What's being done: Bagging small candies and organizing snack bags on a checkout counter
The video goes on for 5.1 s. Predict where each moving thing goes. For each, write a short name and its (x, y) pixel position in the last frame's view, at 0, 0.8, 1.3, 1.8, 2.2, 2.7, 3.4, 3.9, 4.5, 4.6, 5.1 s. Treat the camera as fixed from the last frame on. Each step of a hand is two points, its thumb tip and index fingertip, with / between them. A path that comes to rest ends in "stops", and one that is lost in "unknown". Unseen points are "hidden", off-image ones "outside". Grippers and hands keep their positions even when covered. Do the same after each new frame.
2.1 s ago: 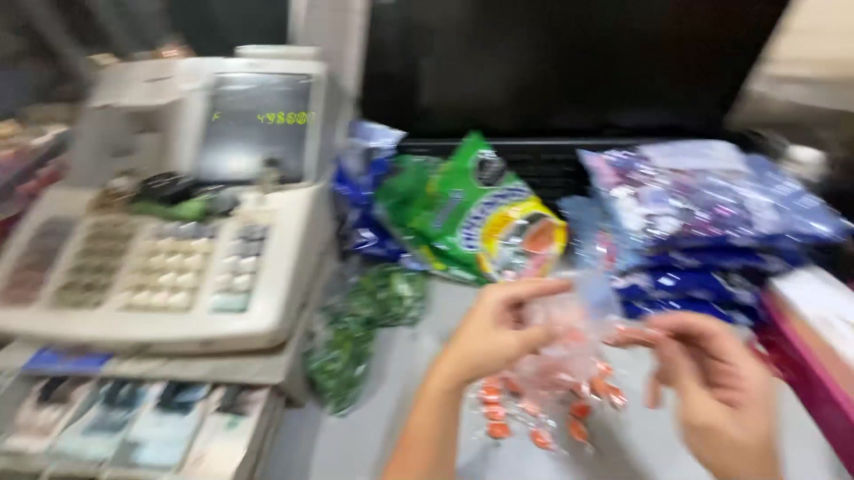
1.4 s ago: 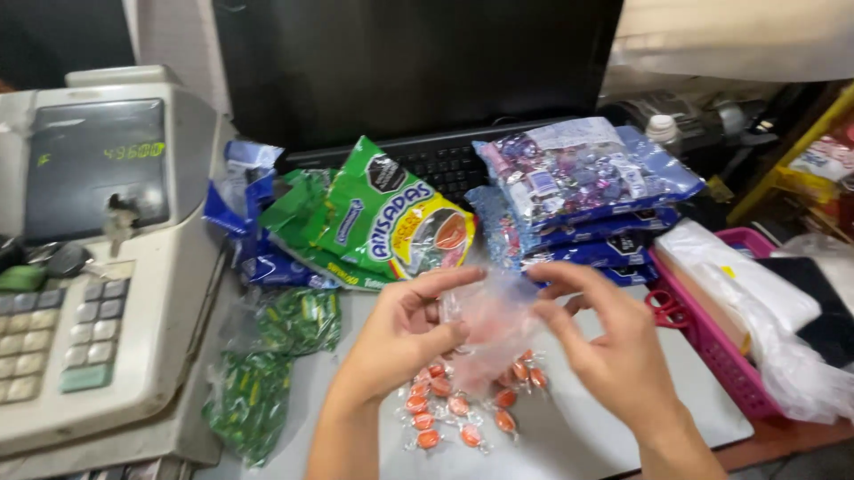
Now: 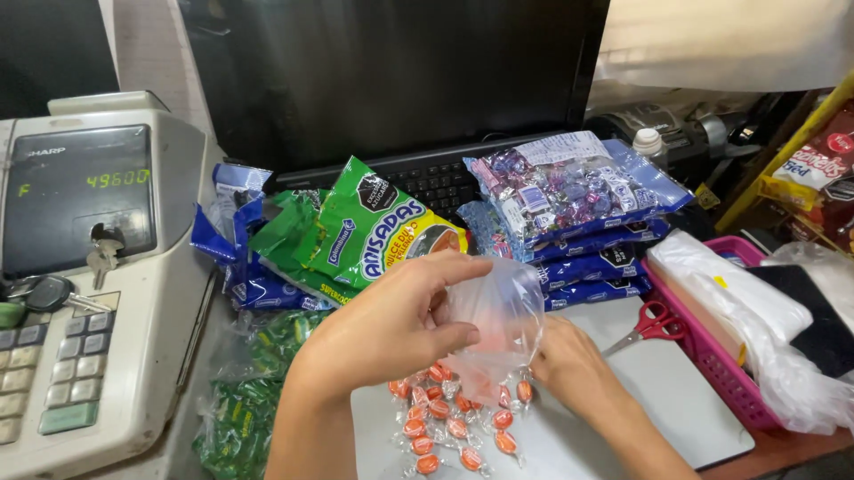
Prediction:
small clear plastic bag: (496, 327) (503, 311) (497, 322) (493, 315) (483, 313) (468, 303) (462, 306) (460, 303) (465, 304) stops
orange wrapped candy: (524, 391) (524, 391) (524, 391) (524, 391) (556, 369) hidden hidden hidden hidden hidden hidden
orange wrapped candy: hidden hidden hidden hidden hidden hidden (564, 386) (594, 411) (620, 433) (612, 420) hidden
left hand: (472, 338)/(493, 269) (484, 321)/(501, 254) (472, 329)/(493, 267) (469, 322)/(485, 256) (461, 317)/(477, 252) (447, 316)/(461, 250) (442, 313)/(458, 245) (441, 310)/(455, 241) (448, 310)/(458, 243) stops
right hand: (532, 345)/(506, 332) (543, 370)/(524, 338) (555, 360)/(544, 352) (547, 334)/(540, 320) (555, 373)/(562, 379) (528, 313)/(522, 298) (545, 339)/(546, 317) (566, 362)/(561, 329) (597, 417)/(600, 388) (607, 431)/(600, 427) (491, 298)/(492, 275)

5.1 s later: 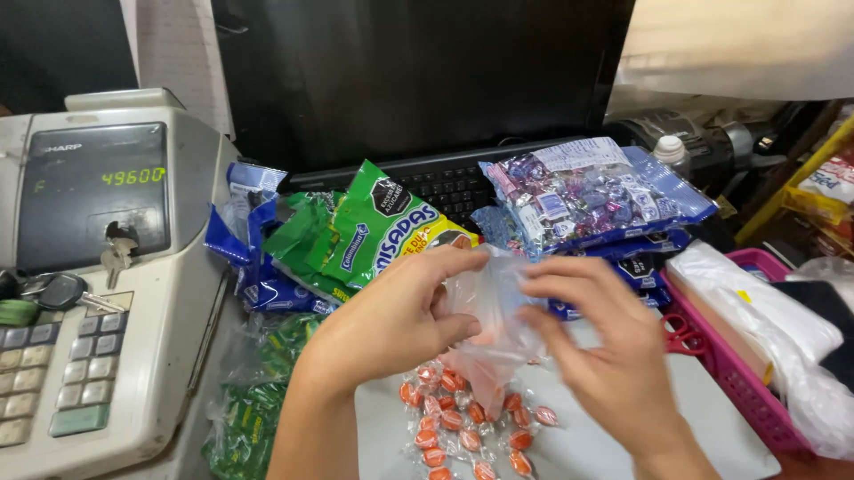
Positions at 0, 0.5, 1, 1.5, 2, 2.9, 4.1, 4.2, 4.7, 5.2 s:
small clear plastic bag: (492, 324) (493, 321) (492, 326) (485, 318) (483, 323) (469, 311) (485, 318) (489, 321) (485, 320) (495, 321)
left hand: (475, 327)/(488, 256) (474, 326)/(486, 253) (475, 329)/(485, 255) (465, 321)/(475, 246) (463, 323)/(473, 252) (451, 313)/(461, 243) (470, 319)/(477, 248) (474, 320)/(479, 248) (468, 320)/(479, 251) (477, 320)/(485, 251)
right hand: (521, 313)/(523, 289) (583, 386)/(575, 386) (520, 308)/(522, 287) (559, 383)/(550, 387) (520, 286)/(515, 264) (532, 358)/(522, 345) (593, 401)/(592, 399) (595, 383)/(598, 385) (560, 314)/(545, 299) (601, 371)/(595, 373)

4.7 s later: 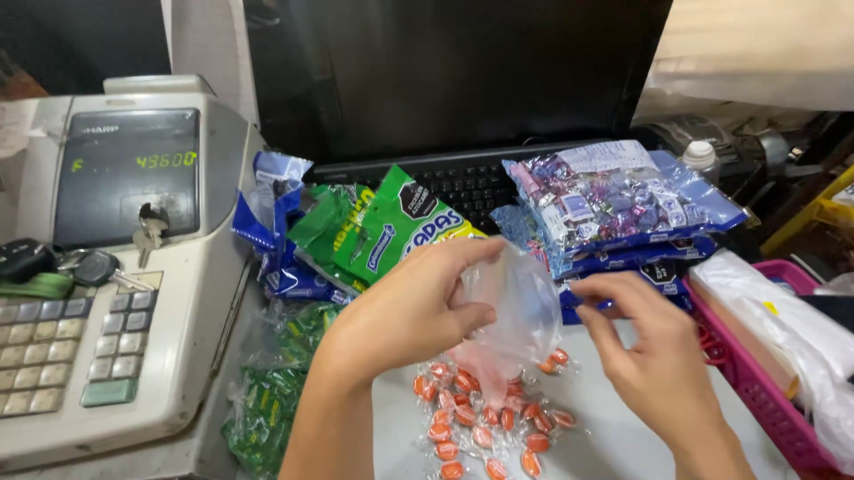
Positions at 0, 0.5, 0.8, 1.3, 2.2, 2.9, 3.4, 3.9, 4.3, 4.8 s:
small clear plastic bag: (507, 317) (516, 319) (516, 330) (505, 318) (499, 317) (509, 329) (512, 328) (503, 330) (503, 318) (505, 337)
orange wrapped candy: (563, 419) (563, 419) (563, 419) (563, 419) (563, 419) (563, 419) (587, 405) hidden hidden hidden
orange wrapped candy: (546, 364) (546, 364) (546, 364) (563, 387) hidden hidden hidden hidden hidden hidden
left hand: (490, 317)/(502, 248) (498, 317)/(508, 248) (505, 326)/(517, 258) (492, 313)/(503, 248) (486, 314)/(498, 248) (489, 325)/(502, 252) (491, 324)/(504, 251) (489, 322)/(500, 256) (486, 316)/(498, 259) (492, 329)/(505, 260)
right hand: (581, 316)/(567, 300) (618, 376)/(611, 379) (553, 327)/(561, 326) (568, 394)/(569, 400) (545, 390)/(546, 388) (571, 356)/(572, 342) (594, 411)/(587, 409) (558, 331)/(562, 320) (563, 419)/(565, 416) (523, 330)/(527, 323)

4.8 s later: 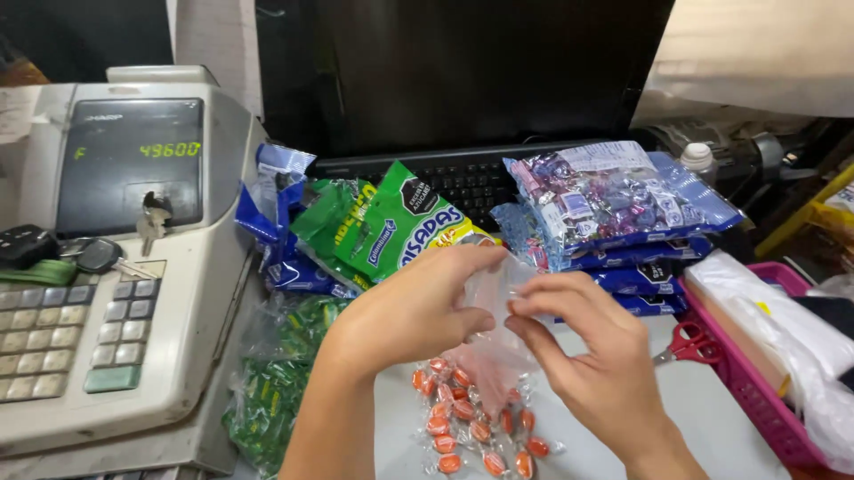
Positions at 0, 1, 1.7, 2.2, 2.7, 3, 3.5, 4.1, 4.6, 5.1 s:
small clear plastic bag: (499, 331) (497, 322) (485, 314) (499, 329) (483, 319) (486, 317) (489, 321) (472, 303) (476, 314) (469, 301)
orange wrapped candy: hidden hidden hidden hidden hidden (555, 361) (485, 302) hidden hidden hidden
left hand: (486, 323)/(499, 256) (486, 321)/(495, 248) (472, 311)/(486, 262) (478, 318)/(503, 259) (466, 313)/(476, 279) (471, 316)/(489, 255) (469, 315)/(480, 275) (455, 294)/(459, 221) (467, 303)/(476, 235) (458, 291)/(460, 221)
right hand: (516, 323)/(520, 316) (561, 365)/(581, 396) (544, 382)/(533, 385) (551, 327)/(564, 335) (522, 363)/(498, 362) (562, 377)/(558, 373) (536, 301)/(521, 280) (519, 360)/(508, 358) (559, 309)/(588, 313) (510, 381)/(496, 370)

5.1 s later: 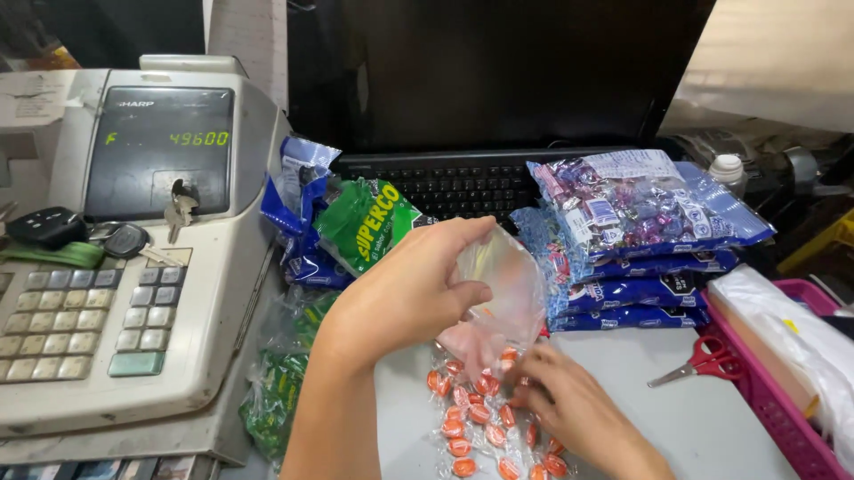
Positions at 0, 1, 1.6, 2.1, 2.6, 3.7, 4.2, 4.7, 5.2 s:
small clear plastic bag: (495, 304) (506, 312) (518, 317) (518, 319) (523, 322) (530, 328) (525, 323) (523, 331) (511, 342)
left hand: (485, 293)/(488, 223) (491, 301)/(502, 229) (499, 306)/(511, 238) (501, 312)/(516, 240) (505, 311)/(520, 245) (510, 316)/(528, 246) (500, 314)/(524, 242) (502, 312)/(523, 265) (487, 289)/(521, 280)
right hand: (525, 386)/(512, 374) (566, 328)/(562, 322) (589, 379)/(611, 389) (605, 375)/(592, 371) (568, 397)/(563, 397) (611, 382)/(625, 393) (573, 441)/(567, 426) (610, 403)/(592, 384) (528, 371)/(521, 326)

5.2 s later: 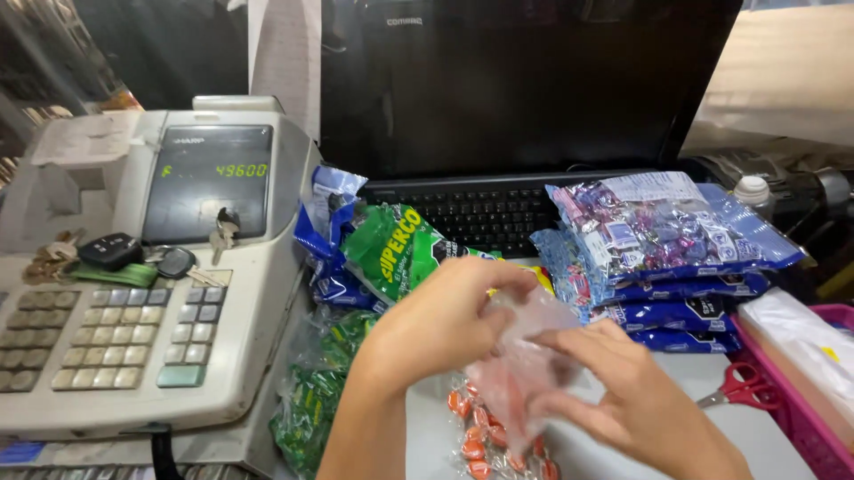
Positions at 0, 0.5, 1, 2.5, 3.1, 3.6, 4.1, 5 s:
small clear plastic bag: (523, 363) (567, 401) (510, 464) outside outside outside outside outside
left hand: (499, 311)/(532, 303) (545, 382)/(542, 453) (536, 462)/(569, 461) outside outside outside/(461, 439) outside outside
right hand: (540, 392)/(534, 347) (558, 354)/(590, 387) unknown

